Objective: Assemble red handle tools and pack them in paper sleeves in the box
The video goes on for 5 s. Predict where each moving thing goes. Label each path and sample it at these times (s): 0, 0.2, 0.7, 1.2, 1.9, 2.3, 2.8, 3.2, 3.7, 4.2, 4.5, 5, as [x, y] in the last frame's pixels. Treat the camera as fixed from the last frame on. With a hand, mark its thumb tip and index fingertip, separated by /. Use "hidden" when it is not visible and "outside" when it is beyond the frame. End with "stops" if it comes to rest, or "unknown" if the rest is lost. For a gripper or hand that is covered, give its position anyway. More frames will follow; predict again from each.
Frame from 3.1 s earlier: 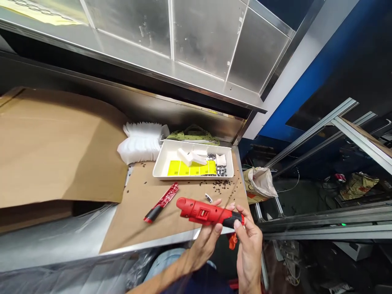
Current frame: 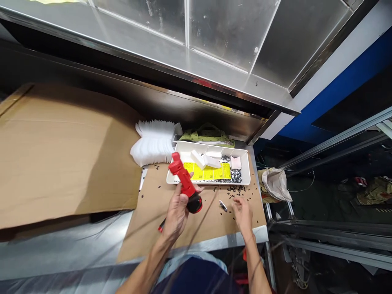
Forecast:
red and black tool handle shell: [186, 181] [195, 189] [231, 219] [240, 229] [242, 233] [244, 235] [245, 235] [245, 233] [246, 232] [246, 232] [246, 232] [194, 206]
small metal clippers: [224, 206] [221, 206] [260, 240] [244, 271] [244, 271] [261, 282] [247, 272] [262, 278] [249, 266] [257, 274] [249, 267] [239, 212]
left hand: [185, 191]/[191, 173] [191, 186]/[204, 181] [226, 213]/[237, 203] [241, 229]/[241, 209] [243, 234]/[244, 211] [244, 229]/[249, 215] [247, 232]/[250, 214] [244, 224]/[250, 214] [246, 224]/[251, 212] [243, 222]/[250, 212] [244, 224]/[251, 212] [191, 205]/[201, 197]
right hand: [232, 204]/[231, 202] [222, 206]/[221, 206] [258, 252]/[272, 237] [244, 285]/[251, 286] [242, 283]/[249, 287] [256, 290]/outside [247, 282]/[255, 286] [257, 286]/[268, 291] [246, 278]/[255, 281] [252, 282]/[263, 286] [247, 281]/[256, 284] [240, 214]/[238, 206]

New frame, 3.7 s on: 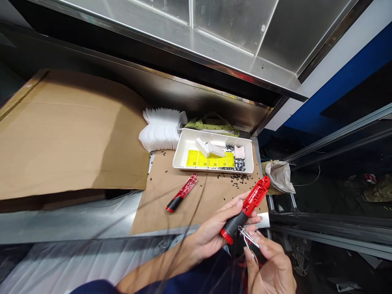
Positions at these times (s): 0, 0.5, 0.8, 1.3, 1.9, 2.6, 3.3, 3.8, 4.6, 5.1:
red and black tool handle shell: [246, 210] [246, 211] [246, 210] [198, 187] [206, 189] [179, 189] [200, 208] [203, 209] [204, 208] [210, 204]
small metal clippers: [248, 238] [256, 245] [249, 238] [241, 198] [237, 190] stops
white sponge pad: [216, 149] [216, 149] [216, 149] [216, 149] [216, 149] [216, 149] [199, 157] [204, 158] [214, 158] [215, 178]
left hand: [247, 201]/[252, 194] [244, 200]/[251, 194] [245, 202]/[252, 194] [194, 186]/[204, 180] [202, 187]/[209, 187] [176, 190]/[182, 183] [198, 204]/[199, 199] [202, 207]/[201, 207] [205, 207]/[203, 210] [206, 203]/[210, 207]
right hand: [245, 249]/[254, 251] [251, 252]/[261, 255] [246, 250]/[254, 252] [241, 200]/[241, 193] [238, 189]/[236, 185] [241, 155]/[241, 153] [206, 158]/[206, 149] unknown

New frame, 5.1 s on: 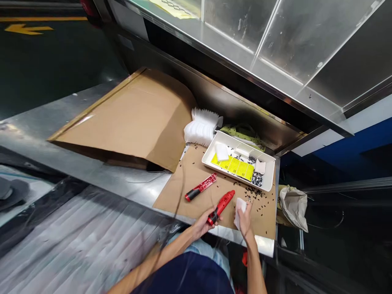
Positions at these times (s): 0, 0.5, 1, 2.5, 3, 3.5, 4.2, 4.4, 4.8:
white sponge pad: [234, 184] [229, 205] [229, 200] [225, 203] [232, 192] [239, 195] [239, 192] [226, 203] [238, 196]

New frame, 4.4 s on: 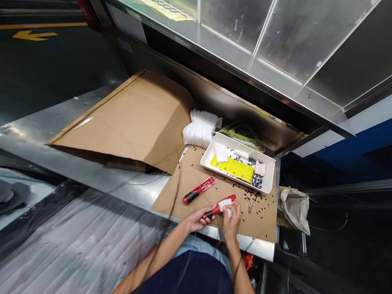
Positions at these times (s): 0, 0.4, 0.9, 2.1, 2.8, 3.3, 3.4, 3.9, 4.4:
red and black tool handle shell: [219, 208] [220, 204] [219, 209] [218, 206] [222, 208] [225, 204] [230, 206] [237, 209] [219, 205]
white sponge pad: [225, 205] [237, 198] [225, 207] [229, 198] [235, 198] [262, 218] [268, 221] [277, 222] [266, 220]
left hand: [218, 203]/[217, 212] [212, 200]/[216, 211] [215, 202]/[217, 211] [219, 202]/[217, 211] [219, 209]/[220, 209] [215, 198]/[224, 205] [217, 199]/[227, 204] [221, 206]/[235, 207] [215, 211]/[214, 201]
right hand: [232, 203]/[228, 204] [234, 205]/[230, 205] [231, 206]/[229, 207] [234, 198]/[231, 197] [237, 198]/[236, 196] [266, 207]/[265, 197] [274, 210]/[273, 197] [274, 227]/[279, 203] [264, 221]/[270, 203]

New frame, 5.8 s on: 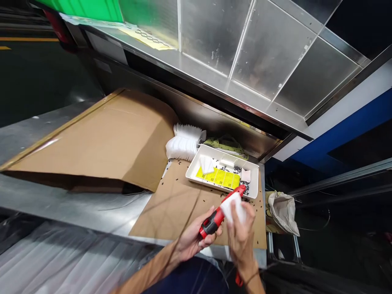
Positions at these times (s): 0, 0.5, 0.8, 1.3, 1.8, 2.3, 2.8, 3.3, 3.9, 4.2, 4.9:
red and black tool handle shell: [220, 214] [223, 210] [223, 214] [229, 211] [229, 213] [235, 215] [235, 211] [231, 213] [235, 216] [236, 217] [235, 210]
white sponge pad: [233, 208] [247, 198] [240, 202] [250, 199] [248, 202] [260, 201] [264, 197] [259, 200] [259, 199] [259, 199] [255, 204]
left hand: [217, 205]/[220, 224] [221, 202]/[222, 219] [223, 201]/[226, 213] [230, 210]/[232, 208] [224, 216]/[231, 207] [225, 218]/[231, 214] [228, 206]/[231, 224] [226, 204]/[233, 217] [234, 203]/[236, 210] [234, 203]/[237, 212] [236, 206]/[238, 202]
right hand: [235, 217]/[238, 198] [237, 217]/[236, 199] [236, 216]/[237, 198] [242, 215]/[241, 198] [245, 212]/[244, 195] [258, 207]/[259, 192] [256, 210]/[257, 196] [254, 207]/[253, 193] [256, 211]/[253, 197] [256, 212]/[254, 197] [252, 213]/[250, 198]

